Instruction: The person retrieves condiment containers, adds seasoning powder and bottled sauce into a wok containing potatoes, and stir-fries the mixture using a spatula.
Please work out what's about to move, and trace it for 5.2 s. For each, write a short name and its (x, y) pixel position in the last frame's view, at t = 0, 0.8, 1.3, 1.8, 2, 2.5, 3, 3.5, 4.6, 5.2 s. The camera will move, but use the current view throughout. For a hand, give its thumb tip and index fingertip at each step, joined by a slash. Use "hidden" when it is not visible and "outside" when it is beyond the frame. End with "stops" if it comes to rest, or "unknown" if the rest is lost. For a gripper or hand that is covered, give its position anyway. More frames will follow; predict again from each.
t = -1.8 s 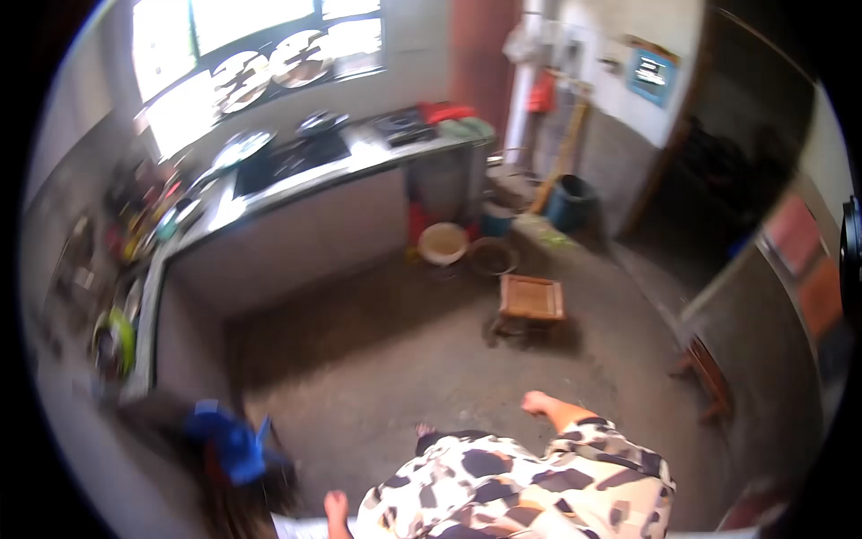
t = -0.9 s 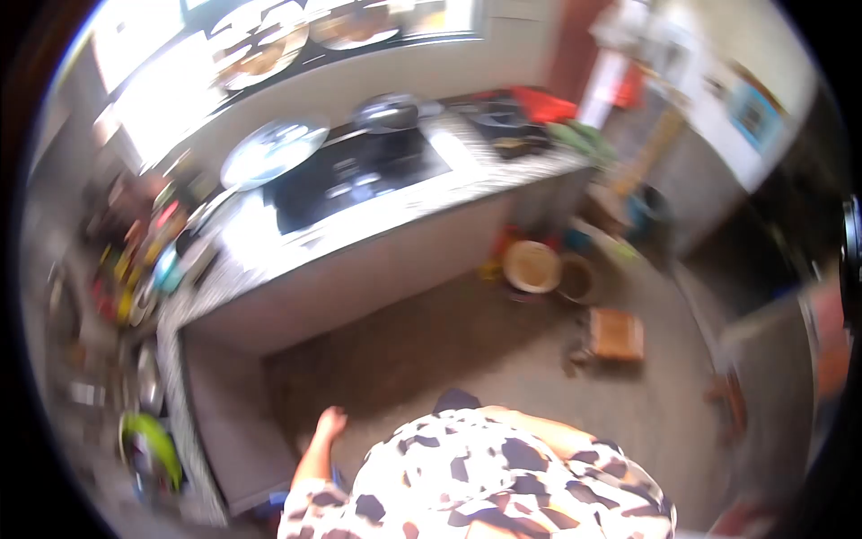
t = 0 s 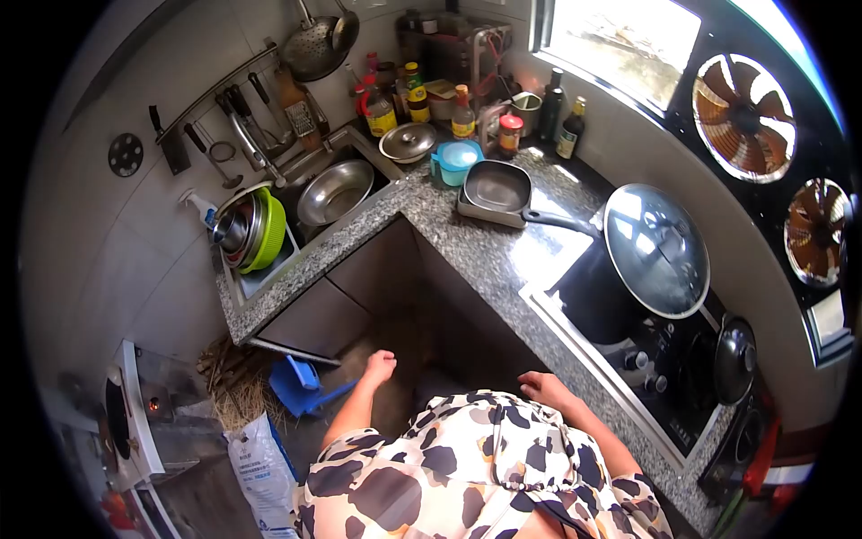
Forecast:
yellow-capped sauce bottle: (416, 94) (414, 82) (417, 84) (406, 86) (403, 116) (404, 133) (417, 145) (409, 161) (322, 432) outside
red-capped soy sauce jug: (377, 110) (377, 110) (377, 110) (377, 110) (377, 110) (377, 110) (382, 111) (325, 143) (322, 447) outside
left hand: (395, 361)/(392, 355) (423, 98)/(406, 87) (429, 94)/(413, 91) (414, 98)/(405, 73) (414, 138)/(409, 109) (401, 154)/(414, 137) (379, 105)/(370, 110) (319, 142)/(311, 135) (318, 454)/(302, 445) outside
right hand: (523, 389)/(520, 380) (454, 212)/(454, 208) (454, 218)/(455, 216) (410, 120)/(434, 93) (395, 127)/(402, 98) (408, 135)/(416, 122) (418, 148)/(426, 136) (412, 164)/(418, 152) (337, 444)/(321, 435) outside

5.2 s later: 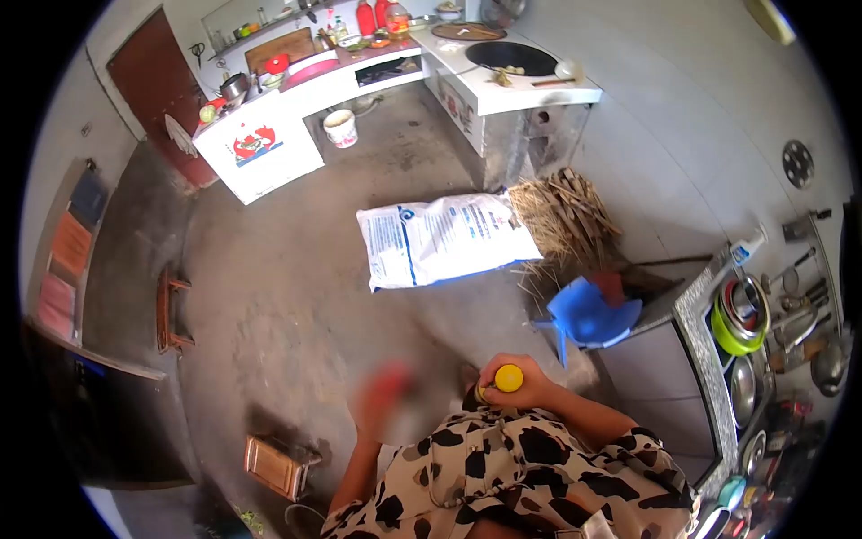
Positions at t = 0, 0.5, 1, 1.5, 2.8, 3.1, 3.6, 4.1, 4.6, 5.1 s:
yellow-capped sauce bottle: (498, 384) (413, 260) (322, 202) (297, 149) (402, 26) (424, 19) (432, 20) stops
red-capped soy sauce jug: (395, 398) (323, 357) (276, 390) (253, 210) (405, 22) (421, 18) stops
left hand: (400, 394)/(391, 393) (325, 366)/(323, 373) (283, 383)/(285, 388) (254, 206)/(251, 212) (401, 20)/(398, 19) (419, 15)/(415, 14) (423, 19)/(418, 15) (391, 43)/(393, 41) (317, 70)/(316, 74) (267, 103)/(267, 110)
right hand: (487, 394)/(488, 382) (393, 260)/(391, 252) (299, 200)/(301, 195) (281, 139)/(283, 135) (401, 16)/(404, 15) (420, 11)/(423, 10) (429, 12)/(432, 11) (436, 19)/(447, 17) (324, 56)/(322, 56) (267, 98)/(268, 102)

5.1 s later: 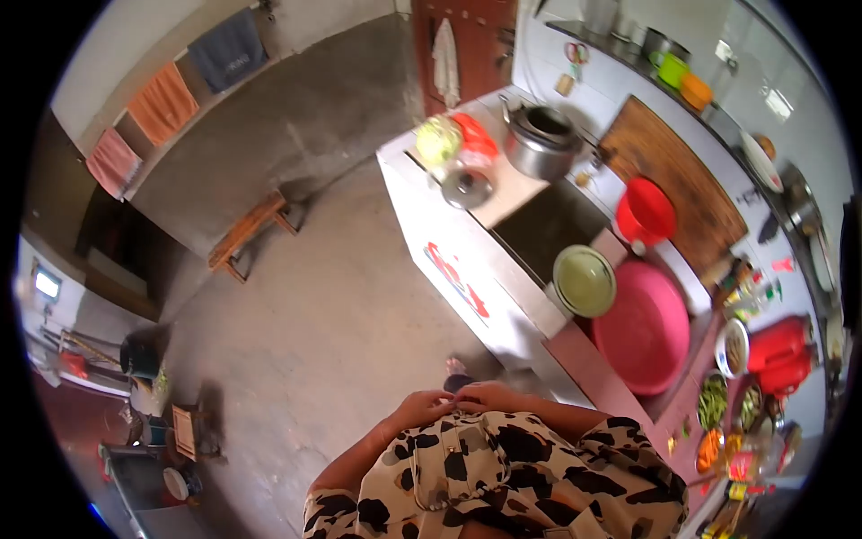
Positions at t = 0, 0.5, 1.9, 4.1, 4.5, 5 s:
red-brown wooden door: (465, 51) (465, 51) (474, 18) (345, 55) (330, 52) (330, 47)
slatted wooden gate with draped towel: hidden hidden hidden (555, 123) (497, 111) (476, 124)
left hand: (453, 405)/(450, 394) (306, 404)/(305, 405) (329, 148)/(327, 149) (326, 77)/(321, 76) (305, 90)/(304, 91) (310, 100)/(305, 98)
right hand: (460, 408)/(459, 402) (385, 240)/(383, 237) (508, 58)/(506, 59) (532, 83)/(542, 88) (493, 63)/(503, 65) (468, 71)/(476, 69)

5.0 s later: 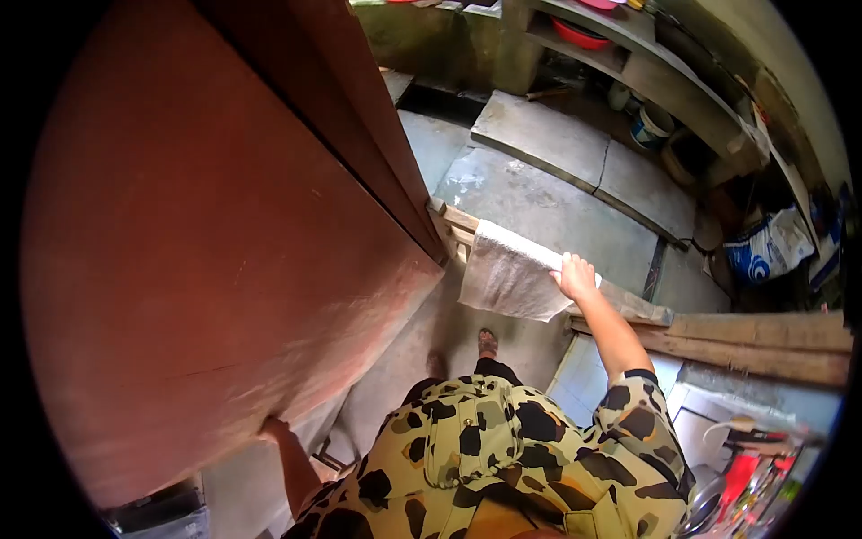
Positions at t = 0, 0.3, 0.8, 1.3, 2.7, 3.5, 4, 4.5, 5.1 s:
red-brown wooden door: (202, 276) (237, 203) (237, 203) hidden hidden hidden hidden hidden hidden
left hand: (281, 423)/(267, 418) (378, 384)/(380, 372) (398, 376)/(400, 362) outside/(473, 535) outside outside outside stops
right hand: (552, 274)/(567, 263) (523, 319)/(530, 298) (500, 498)/(504, 496) outside outside outside outside unknown

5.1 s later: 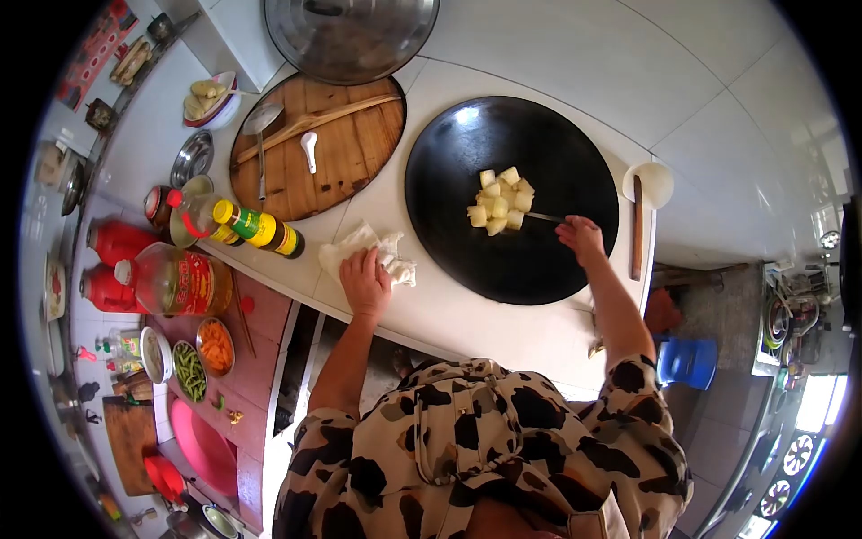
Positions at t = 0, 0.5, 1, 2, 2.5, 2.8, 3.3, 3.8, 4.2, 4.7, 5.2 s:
metal wok spatula: (539, 216) (562, 203) (549, 231) (572, 195) (564, 202) (565, 196) (565, 220) (547, 220) (543, 222) (542, 225) (536, 229)
right hand: (573, 216)/(565, 218) (591, 218)/(585, 219) (575, 271)/(571, 268) (594, 226)/(588, 224) (578, 208)/(574, 208) (578, 209)/(575, 209) (583, 235)/(579, 235) (571, 251)/(567, 253) (567, 255)/(562, 256) (559, 258)/(559, 259) (538, 267)/(544, 264)

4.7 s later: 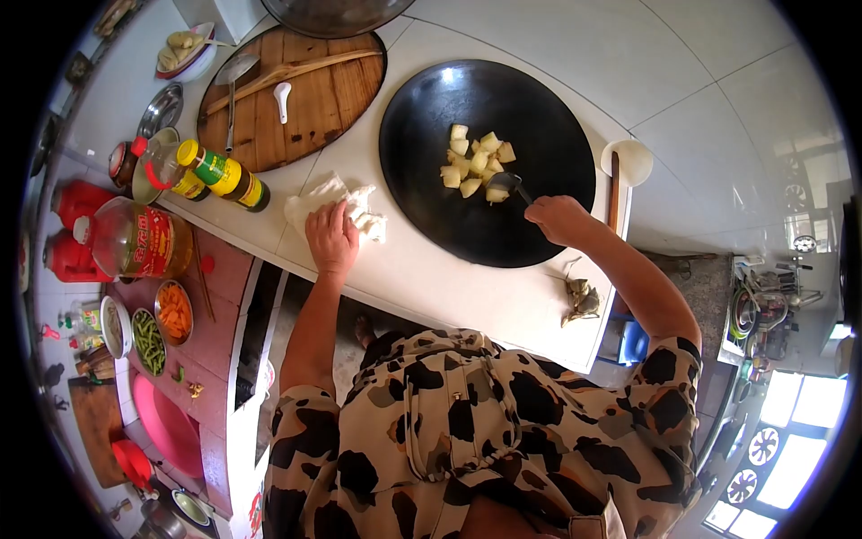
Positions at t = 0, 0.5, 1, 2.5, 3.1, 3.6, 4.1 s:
right hand: (538, 220)/(537, 221) (516, 227)/(521, 225) (521, 230)/(520, 228) (536, 201)/(532, 203) (551, 187)/(545, 191) (543, 226)/(532, 221) (528, 213)/(521, 211)

